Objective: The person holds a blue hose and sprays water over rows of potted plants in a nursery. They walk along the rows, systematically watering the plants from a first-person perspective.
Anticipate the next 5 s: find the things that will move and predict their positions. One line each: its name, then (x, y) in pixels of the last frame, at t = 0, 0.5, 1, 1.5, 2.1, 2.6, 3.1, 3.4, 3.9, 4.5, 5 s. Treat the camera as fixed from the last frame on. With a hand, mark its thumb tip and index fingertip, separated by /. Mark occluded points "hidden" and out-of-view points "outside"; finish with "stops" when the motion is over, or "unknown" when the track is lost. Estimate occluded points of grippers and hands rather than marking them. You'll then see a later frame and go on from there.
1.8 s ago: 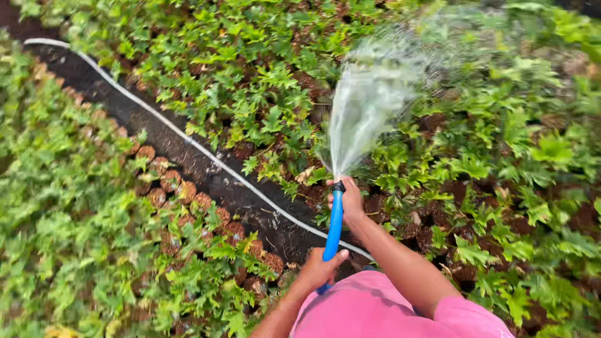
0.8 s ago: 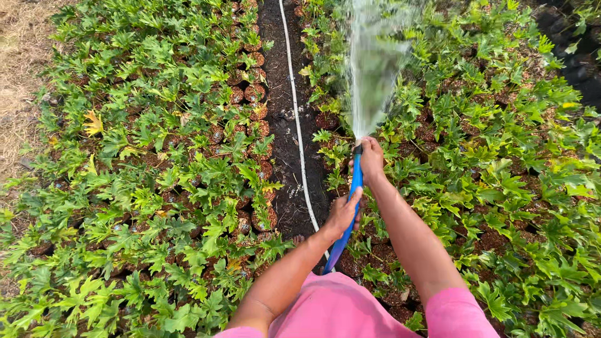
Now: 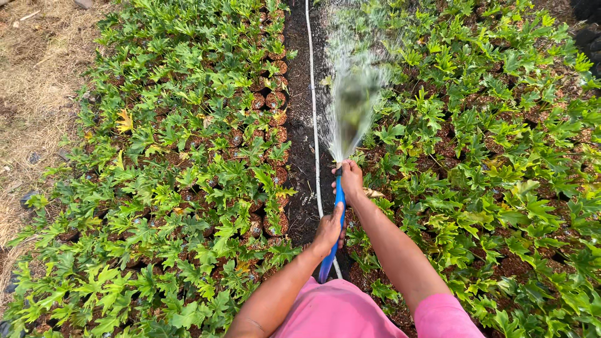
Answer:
blue garden hose with black nozzle: (340, 202) (336, 176) (336, 159) (309, 137) (352, 147) (353, 141) (347, 137) (359, 140) (355, 139) (334, 137) (353, 128)
left hand: (339, 202)/(346, 225) (336, 175)/(344, 198) (335, 158)/(335, 182) (309, 138)/(311, 161) (352, 146)/(347, 168) (354, 140)/(352, 164) (346, 135)/(346, 159) (358, 137)/(355, 161) (354, 136)/(350, 159) (333, 135)/(335, 158) (349, 121)/(346, 144)
right hand: (344, 162)/(340, 162) (340, 135)/(336, 137) (351, 129)/(348, 129) (320, 103)/(316, 104) (375, 123)/(372, 121) (372, 110)/(369, 110) (363, 110)/(359, 108) (379, 116)/(376, 113) (374, 116)/(372, 114) (346, 112)/(343, 110) (372, 108)/(362, 109)

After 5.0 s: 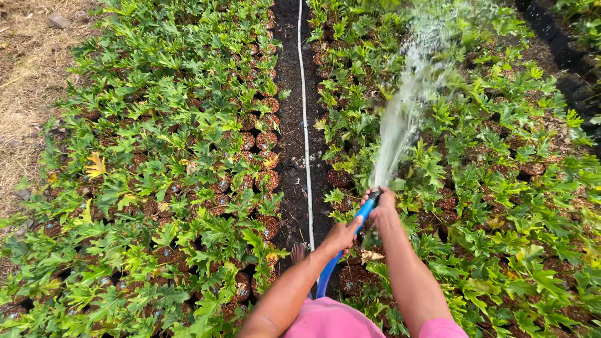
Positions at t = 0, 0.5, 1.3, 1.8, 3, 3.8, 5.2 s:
blue garden hose with black nozzle: (362, 215) (320, 156) (306, 72) (312, 17) outside outside outside
left hand: (360, 215)/(355, 239) (316, 152)/(316, 172) (304, 60)/(304, 76) (311, 3)/(312, 20) outside outside outside
right hand: (380, 186)/(370, 188) (339, 126)/(328, 128) (318, 56)/(311, 56) (323, 8)/(316, 8) outside outside outside

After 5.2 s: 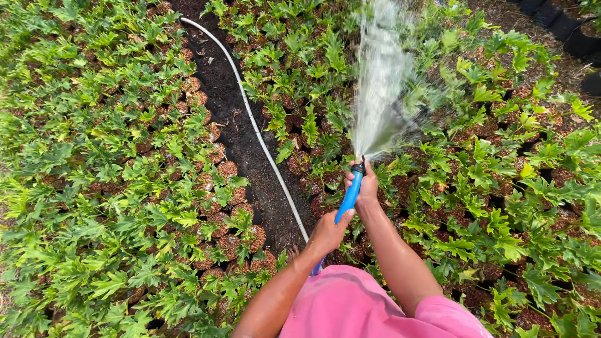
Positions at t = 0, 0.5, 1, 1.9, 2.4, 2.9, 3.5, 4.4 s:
blue garden hose with black nozzle: (348, 201) (341, 198) (348, 199) (332, 195) (338, 192) (342, 193) (323, 189) (303, 204)
left hand: (350, 208)/(343, 227) (346, 205)/(342, 224) (350, 202)/(345, 222) (334, 199)/(333, 220) (337, 197)/(334, 218) (335, 201)/(333, 223) (321, 199)/(322, 220) (304, 211)/(311, 230)
right hand: (368, 159)/(353, 159) (356, 152)/(342, 153) (365, 158)/(352, 158) (342, 149)/(333, 151) (355, 156)/(348, 154) (361, 156)/(356, 155) (335, 147)/(330, 146) (299, 159)/(294, 161)

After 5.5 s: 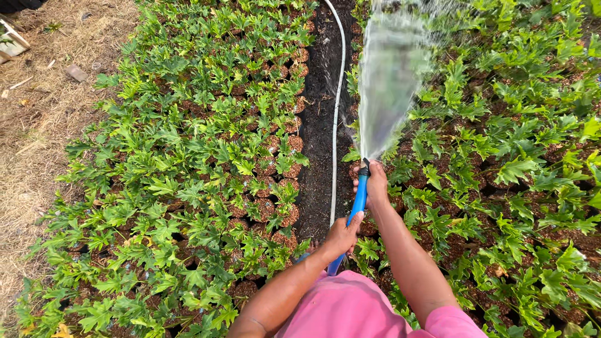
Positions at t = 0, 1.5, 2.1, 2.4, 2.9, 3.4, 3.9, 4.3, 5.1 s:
blue garden hose with black nozzle: (359, 205) (327, 75) outside outside outside outside outside outside outside
left hand: (361, 212)/(358, 234) (326, 79)/(320, 96) outside/(348, 14) outside outside outside outside outside outside
right hand: (372, 164)/(368, 164) (344, 45)/(340, 49) outside outside outside outside outside outside outside

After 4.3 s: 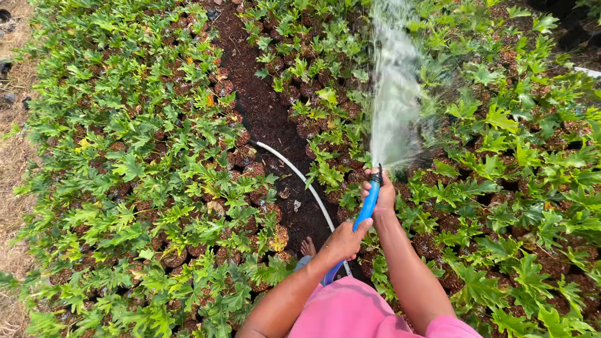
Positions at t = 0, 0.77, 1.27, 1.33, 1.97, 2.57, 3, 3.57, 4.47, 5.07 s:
blue garden hose with black nozzle: (367, 208) (349, 199) (365, 206) (365, 205) (350, 201) (353, 197) (351, 199) (330, 204) (316, 206) (303, 209)
left hand: (369, 220)/(362, 242) (351, 210)/(348, 231) (364, 216)/(359, 234) (365, 216)/(360, 234) (353, 210)/(352, 229) (353, 204)/(355, 222) (352, 206)/(352, 224) (334, 213)/(338, 229) (319, 215)/(327, 231) (308, 219)/(317, 234)
right hand: (381, 175)/(369, 171) (359, 158)/(348, 158) (382, 170)/(373, 168) (383, 171)/(373, 168) (358, 157)/(348, 157) (363, 152)/(357, 151) (364, 153)/(358, 153) (335, 156)/(328, 157) (314, 160)/(310, 164) (298, 162)/(294, 164)

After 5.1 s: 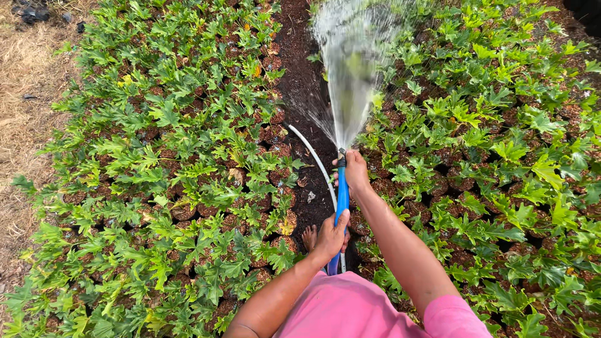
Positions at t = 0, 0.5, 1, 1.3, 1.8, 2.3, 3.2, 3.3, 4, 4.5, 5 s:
blue garden hose with black nozzle: (342, 200) (345, 201) (355, 201) (355, 201) (345, 199) (346, 197) (305, 75) (305, 63) outside outside outside
left hand: (346, 211)/(350, 228) (348, 213)/(351, 229) (357, 215)/(358, 231) (358, 214)/(358, 232) (349, 210)/(352, 229) (349, 208)/(351, 228) (306, 81)/(303, 98) (306, 66)/(304, 83) outside outside outside
right hand: (348, 153)/(343, 154) (351, 156)/(346, 156) (365, 154)/(362, 155) (367, 152)/(362, 154) (349, 157)/(344, 158) (353, 152)/(349, 152) (313, 45)/(309, 48) (314, 34)/(311, 37) outside outside outside

